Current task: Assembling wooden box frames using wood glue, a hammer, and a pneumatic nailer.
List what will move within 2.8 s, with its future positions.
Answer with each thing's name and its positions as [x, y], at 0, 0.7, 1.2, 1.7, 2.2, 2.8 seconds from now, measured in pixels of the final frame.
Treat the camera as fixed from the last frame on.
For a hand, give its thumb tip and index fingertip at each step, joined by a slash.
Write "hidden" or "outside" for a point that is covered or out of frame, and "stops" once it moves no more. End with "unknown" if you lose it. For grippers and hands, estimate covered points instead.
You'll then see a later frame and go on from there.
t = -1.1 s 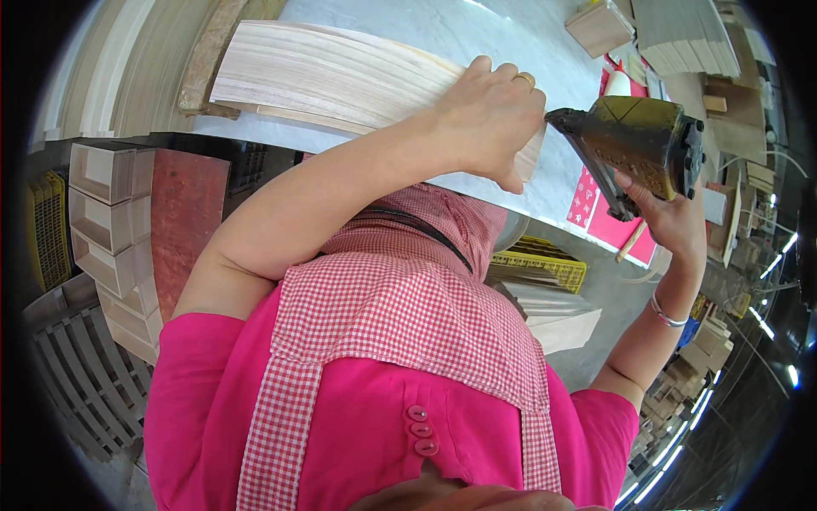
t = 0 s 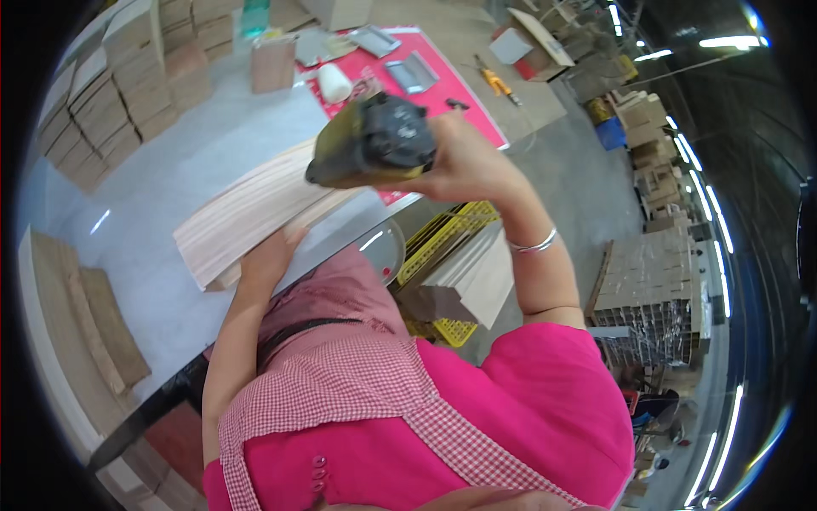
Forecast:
pneumatic nailer: [370, 143] [304, 131] [245, 104] [253, 108] [341, 68] [466, 131]
long wooden box frame: [266, 210] [224, 251] [223, 240] [231, 241] [255, 239] [252, 239]
left hand: [298, 239]/[272, 208] [168, 287]/[173, 269] [238, 275]/[181, 215] [241, 275]/[190, 211] [245, 282]/[208, 214] [248, 284]/[207, 213]
right hand: [381, 188]/[391, 157] [346, 168]/[314, 118] [266, 139]/[257, 99] [275, 145]/[262, 103] [351, 112]/[356, 89] [468, 147]/[481, 150]

